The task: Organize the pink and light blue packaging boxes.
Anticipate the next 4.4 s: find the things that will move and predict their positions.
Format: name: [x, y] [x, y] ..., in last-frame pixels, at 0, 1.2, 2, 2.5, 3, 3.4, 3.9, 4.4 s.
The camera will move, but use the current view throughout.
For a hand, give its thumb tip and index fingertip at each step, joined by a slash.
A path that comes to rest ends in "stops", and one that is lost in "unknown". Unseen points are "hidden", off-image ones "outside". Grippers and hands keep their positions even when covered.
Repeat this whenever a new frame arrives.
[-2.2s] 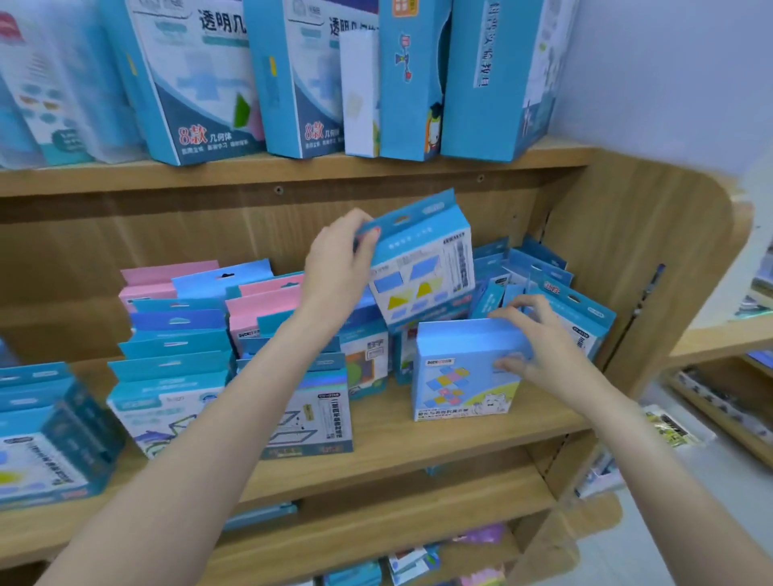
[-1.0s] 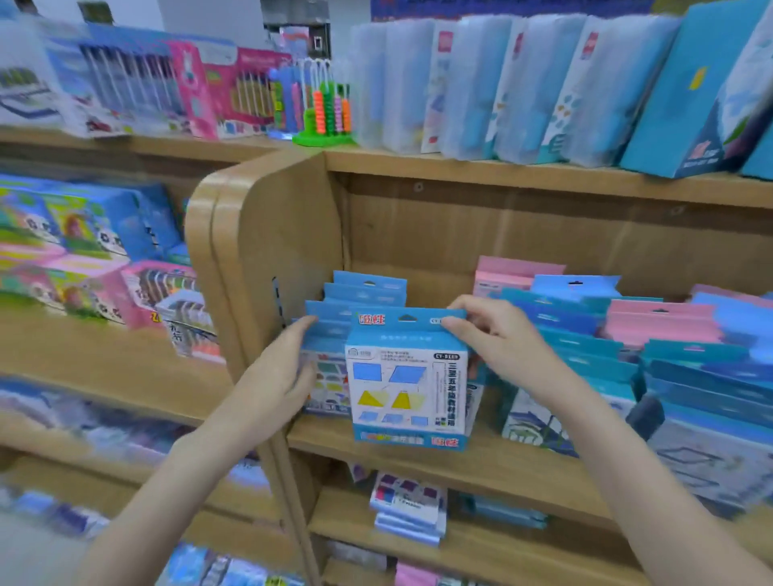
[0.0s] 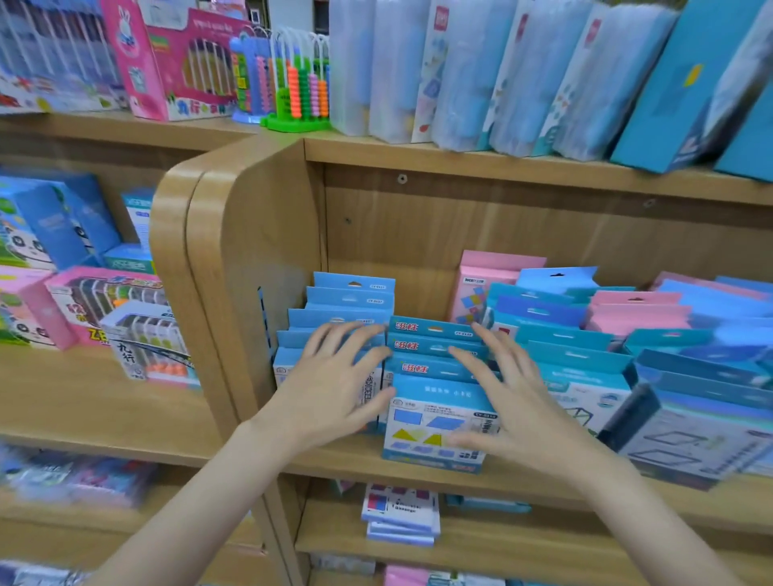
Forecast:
teal box with green circle and blue tab: [537, 317] [534, 326] [536, 301] [550, 276] [751, 292] outside outside outside
teal box with cube frame picture: [586, 396] [586, 396] [586, 396] [586, 396] [586, 396] [564, 409] [575, 420] [551, 403]
left hand: [393, 386]/[382, 357] [495, 358]/[479, 319] [478, 333]/[477, 312] [457, 330]/[467, 306] [577, 389]/[572, 305] [575, 397]/[560, 335] [658, 405]/[646, 304] [702, 443]/[663, 332]
right hand: [442, 430]/[446, 341] [554, 307]/[542, 297] [561, 253]/[554, 253] [603, 235]/[596, 233] outside outside outside outside

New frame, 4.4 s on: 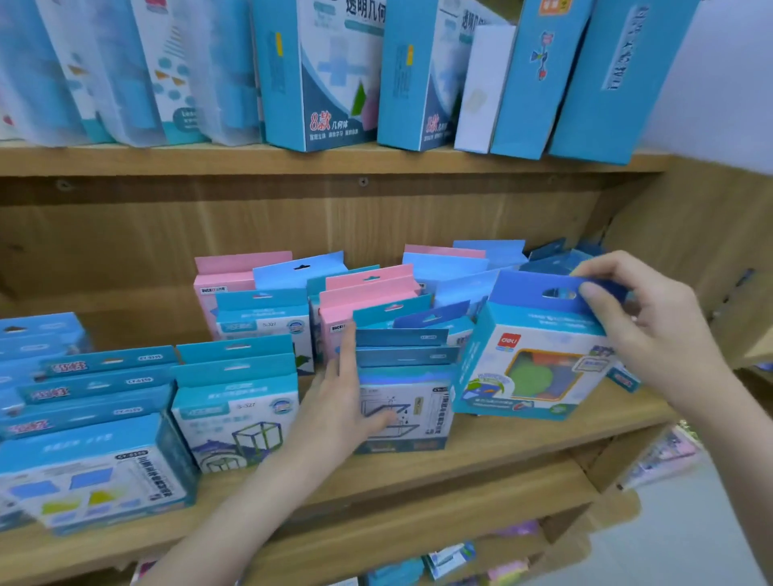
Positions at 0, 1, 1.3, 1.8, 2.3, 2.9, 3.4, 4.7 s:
teal box with green circle and blue tab: [537, 350] [383, 410] [353, 411] [347, 386] stops
teal box with cube frame picture and red logo: [329, 288] [329, 288] [329, 288] [329, 288] [329, 288] [329, 288] [329, 288] [210, 267]
teal box with cube frame picture: [238, 420] [255, 424] [248, 425] [227, 412] stops
teal box with cube frame picture: [263, 320] [263, 320] [263, 320] [263, 320] [257, 318] [245, 334] stops
teal box with parallelogram drawings: [405, 408] [439, 399] [449, 396] stops
left hand: [404, 412]/[354, 313] [285, 399]/[270, 333] [266, 393]/[269, 315] [174, 380]/[190, 346] [161, 349]/[168, 325] [144, 339]/[154, 318] [194, 328]/[206, 307] [105, 432]/[130, 381]
right hand: [581, 284]/[571, 282] [405, 351]/[400, 351] [376, 351]/[371, 357] [317, 301]/[309, 278] [258, 288]/[260, 292] [225, 264]/[217, 250] [339, 267]/[334, 265] [265, 193]/[259, 190]

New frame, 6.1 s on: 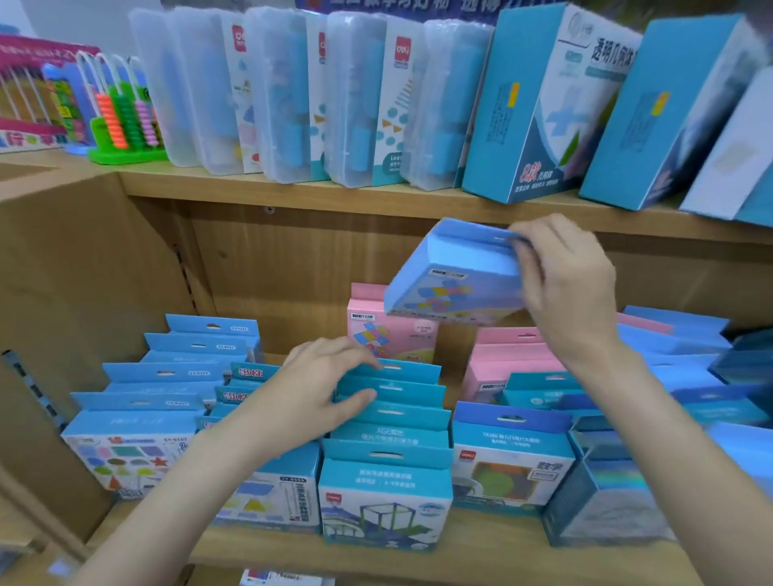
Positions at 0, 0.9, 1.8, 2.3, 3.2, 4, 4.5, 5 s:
light blue box with colored squares: [746, 459] outside outside stops
teal box with green circle and blue tab: [507, 462] [507, 462] [507, 462] [507, 462] [507, 462] [499, 472] [529, 376] [430, 311]
light blue box with colored squares: [459, 278] [752, 442] [765, 435] stops
pink box with colored squares: [389, 329] [389, 329] [389, 329] [390, 321] [661, 263] [615, 533] [610, 539] [512, 482]
left hand: [377, 393]/[387, 367] [662, 469]/[633, 443] [435, 422]/[428, 397] [352, 406]/[356, 387] [396, 387]/[411, 376] [500, 405]/[503, 401] [498, 321]/[493, 322] [382, 263]/[381, 268]
right hand: [523, 231]/[513, 229] outside [578, 383]/[562, 357] [415, 321]/[409, 271] [718, 313]/outside [660, 524]/[654, 468] [648, 537]/[645, 475] [528, 480]/[542, 410]

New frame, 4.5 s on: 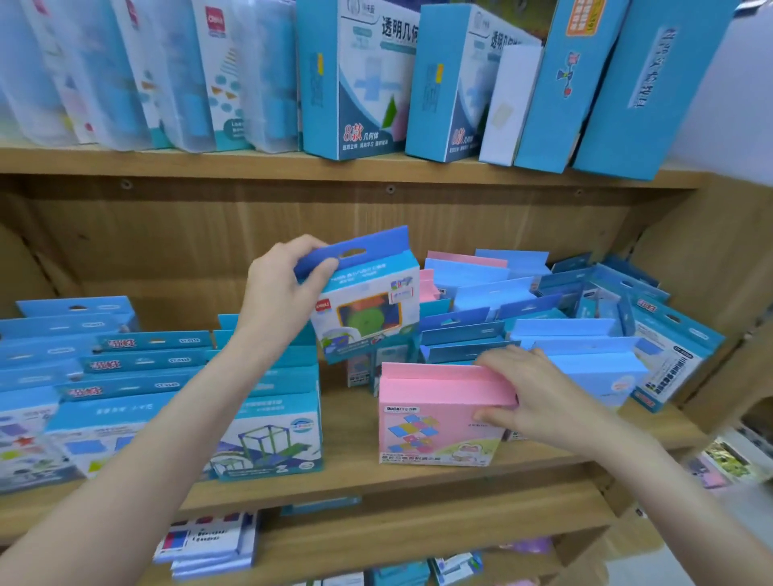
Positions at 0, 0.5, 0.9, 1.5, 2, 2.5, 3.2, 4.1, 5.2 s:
light blue box with colored squares: [592, 377] [592, 377] [592, 377] [592, 377] [596, 394] [600, 389] [567, 392] [597, 377] [637, 370]
teal box with green circle and blue tab: [365, 300] [253, 250] [299, 278] [655, 299] [765, 373] [666, 380] [694, 381] stops
light blue box with colored squares: [562, 330] [562, 330] [562, 330] [564, 329] [567, 328] [566, 328] [550, 329] [587, 321] [591, 320]
pink box with colored squares: [442, 417] [370, 393] [380, 387] [380, 387] [380, 387] [380, 387] [380, 387] [380, 387] [491, 392]
left hand: [336, 258]/[333, 260] [209, 210]/[210, 215] [279, 231]/[287, 229] [470, 287]/[480, 277] [559, 388]/[561, 338] [574, 382]/[553, 337] [470, 369]/[464, 332] [373, 368]/[376, 322] [355, 345]/[357, 309]
right hand: [462, 406]/[463, 365] [381, 387]/[393, 333] [374, 295]/[409, 219] [703, 290]/[708, 262] outside [688, 385]/[712, 334] [570, 420]/[572, 333] [510, 399]/[515, 317] [551, 391]/[545, 326]

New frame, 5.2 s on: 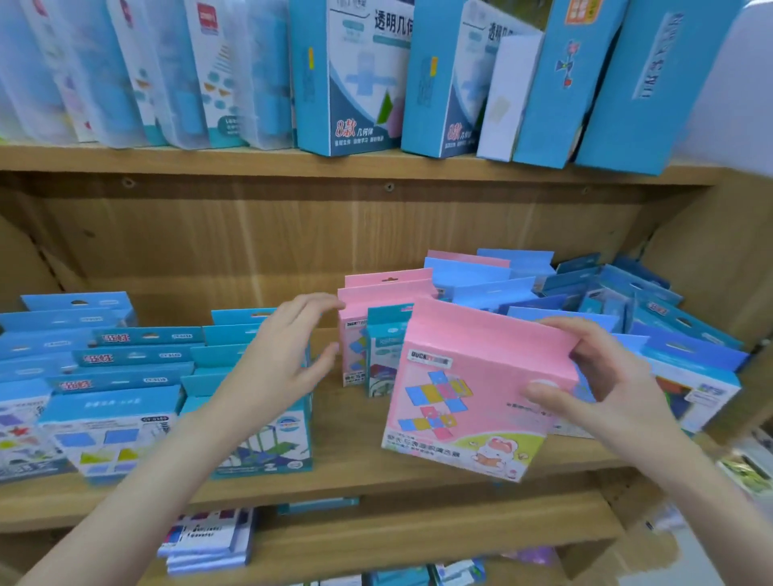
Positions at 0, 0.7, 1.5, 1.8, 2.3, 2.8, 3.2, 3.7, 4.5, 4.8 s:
pink box with colored squares: [473, 393] [562, 424] [548, 420] [496, 418] [487, 409] [438, 414] [376, 407] [384, 415] [341, 403] [341, 397]
teal box with parallelogram drawings: hidden [494, 391] [511, 361] [511, 361] [511, 361] [511, 361] [511, 361] [511, 361] [492, 391] [511, 385]
pink box with colored squares: [368, 320] [368, 320] [368, 320] [368, 320] [368, 320] [381, 329] [380, 317] [349, 326] [350, 307] [350, 307]
pink box with hang tab: [389, 279] [389, 279] [389, 279] [389, 279] [389, 279] [391, 278] [389, 279] [360, 276] stops
left hand: [341, 343]/[346, 306] [452, 394]/[439, 340] [377, 326]/[379, 295] [386, 308]/[383, 307] [409, 306]/[407, 308] [367, 292]/[371, 267] [353, 294]/[355, 289] [337, 282]/[337, 266] [385, 375]/[385, 324] [470, 371]/[436, 311]
right hand: [534, 393]/[533, 326] [597, 423]/[605, 386] [611, 422]/[588, 376] [532, 417]/[527, 374] [519, 394]/[518, 355] [471, 396]/[464, 352] [401, 391]/[398, 344] [425, 391]/[426, 330] [488, 417]/[484, 352] [514, 382]/[499, 342]

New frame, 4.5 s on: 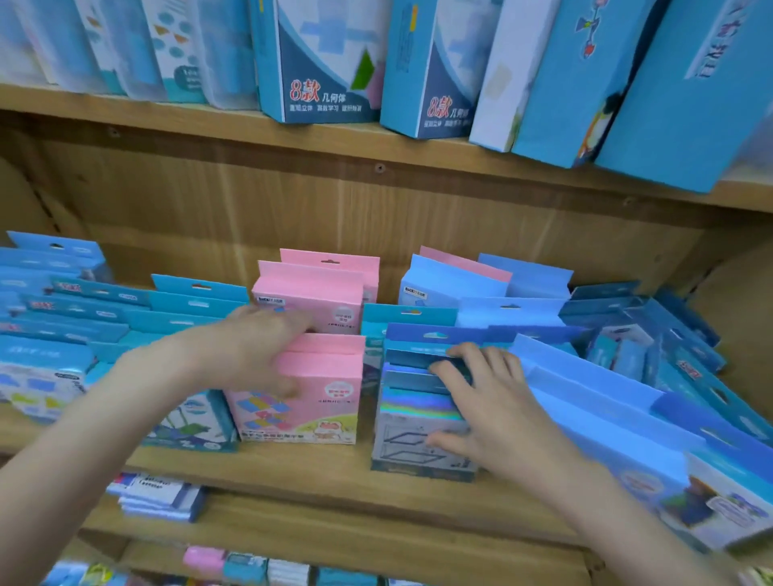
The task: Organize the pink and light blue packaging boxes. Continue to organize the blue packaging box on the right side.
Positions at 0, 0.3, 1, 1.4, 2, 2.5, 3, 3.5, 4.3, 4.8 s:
light blue box with colored squares: [604, 447] [604, 447] [604, 447] [604, 447] [604, 447] [595, 470] [561, 455] [558, 447] [544, 444] [544, 444]
teal box with green circle and blue tab: [719, 489] [719, 489] [719, 489] [719, 489] [719, 489] [719, 489] [719, 489] [736, 464] outside outside
light blue box with colored squares: [580, 375] [580, 375] [580, 375] [580, 375] [580, 375] [640, 399] [627, 397] [652, 406] [734, 416] [734, 416]
pink box with colored squares: [300, 393] [290, 389] [274, 367] stops
teal box with green circle and blue tab: [537, 335] [537, 335] [545, 318] [623, 259] outside outside [736, 512] [760, 538] outside outside
teal box with yellow triangles: [716, 399] [716, 399] [716, 399] [716, 399] [716, 399] [716, 399] [716, 399] [716, 399] [692, 420] [741, 362]
left hand: [313, 381]/[334, 324] [390, 402]/[386, 321] [448, 417]/[453, 344] [442, 416]/[451, 326] [470, 415]/[478, 365] [614, 453]/[602, 407] [563, 429]/[567, 412] [565, 433]/[575, 420] [684, 379]/[690, 371] [714, 294]/[711, 293]
right hand: [424, 453]/[437, 378] [446, 426]/[451, 372] [578, 274]/[586, 272] [707, 212]/[711, 206] outside outside [707, 476]/[759, 466] [711, 566]/[736, 488] [730, 561]/[755, 497] [714, 530]/[750, 457]

